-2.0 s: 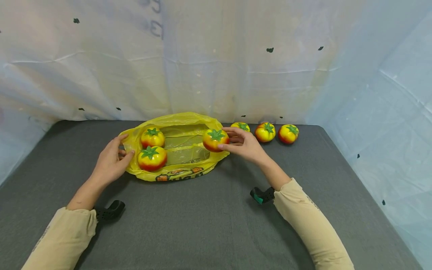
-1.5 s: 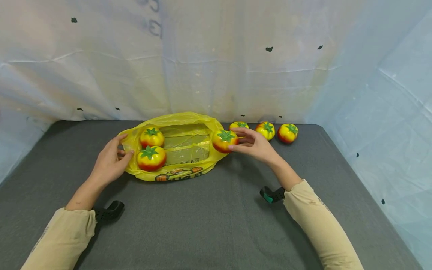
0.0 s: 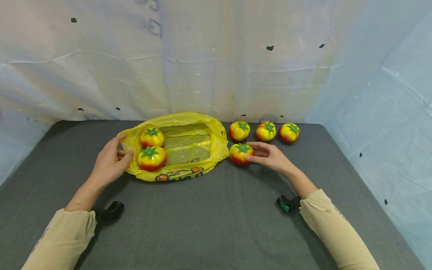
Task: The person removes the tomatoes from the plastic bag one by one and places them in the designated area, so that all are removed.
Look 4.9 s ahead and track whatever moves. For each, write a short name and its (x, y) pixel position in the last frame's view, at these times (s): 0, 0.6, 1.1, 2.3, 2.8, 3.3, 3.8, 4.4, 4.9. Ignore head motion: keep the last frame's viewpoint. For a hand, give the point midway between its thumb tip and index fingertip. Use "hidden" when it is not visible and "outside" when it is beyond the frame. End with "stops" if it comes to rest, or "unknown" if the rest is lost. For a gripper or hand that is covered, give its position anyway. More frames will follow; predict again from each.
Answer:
right hand: (245, 151) (246, 149) (246, 142) (219, 138) (206, 143) (193, 146) (181, 150) (165, 155) (155, 156)

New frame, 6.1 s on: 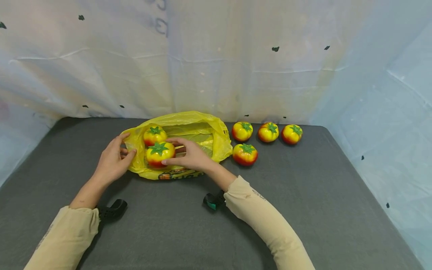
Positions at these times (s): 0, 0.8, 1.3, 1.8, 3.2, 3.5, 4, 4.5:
yellow-red tomato: (160, 154) (177, 152) (186, 150) (195, 144) (228, 130) (233, 130) (240, 131) (250, 133)
right hand: (161, 152) (178, 150) (187, 148) (197, 143) (229, 128) (235, 128) (242, 129) (252, 132)

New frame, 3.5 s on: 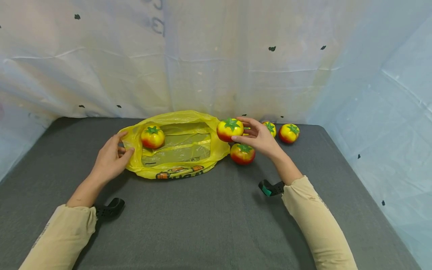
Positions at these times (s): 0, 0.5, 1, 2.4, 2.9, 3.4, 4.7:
yellow-red tomato: (230, 130) (238, 131) (247, 133) (265, 145) (267, 150) stops
right hand: (232, 128) (240, 129) (250, 131) (268, 142) (269, 148) (270, 151) (267, 134)

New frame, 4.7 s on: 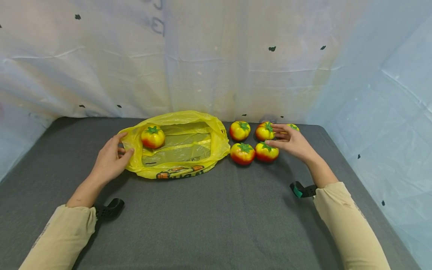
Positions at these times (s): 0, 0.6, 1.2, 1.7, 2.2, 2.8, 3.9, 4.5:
right hand: (267, 133) (255, 129) (243, 128) (229, 129) (216, 134) (201, 136) (179, 136) (170, 136)

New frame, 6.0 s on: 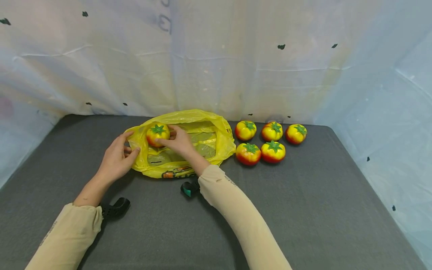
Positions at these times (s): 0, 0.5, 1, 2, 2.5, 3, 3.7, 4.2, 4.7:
yellow-red tomato: (158, 135) (158, 137) (158, 141) (169, 141) (178, 140) (188, 138) (201, 135) (210, 132) (220, 125)
right hand: (158, 132) (159, 134) (159, 139) (168, 140) (178, 138) (188, 137) (201, 134) (211, 131) (221, 124)

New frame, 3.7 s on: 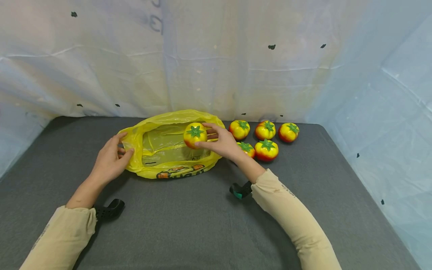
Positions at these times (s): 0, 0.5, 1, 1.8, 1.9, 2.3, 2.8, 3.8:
yellow-red tomato: (195, 135) (204, 132) (214, 125) (232, 118) (235, 118) (243, 118) (255, 120) (278, 125)
right hand: (196, 134) (205, 131) (215, 123) (234, 117) (237, 117) (246, 117) (258, 118) (282, 123)

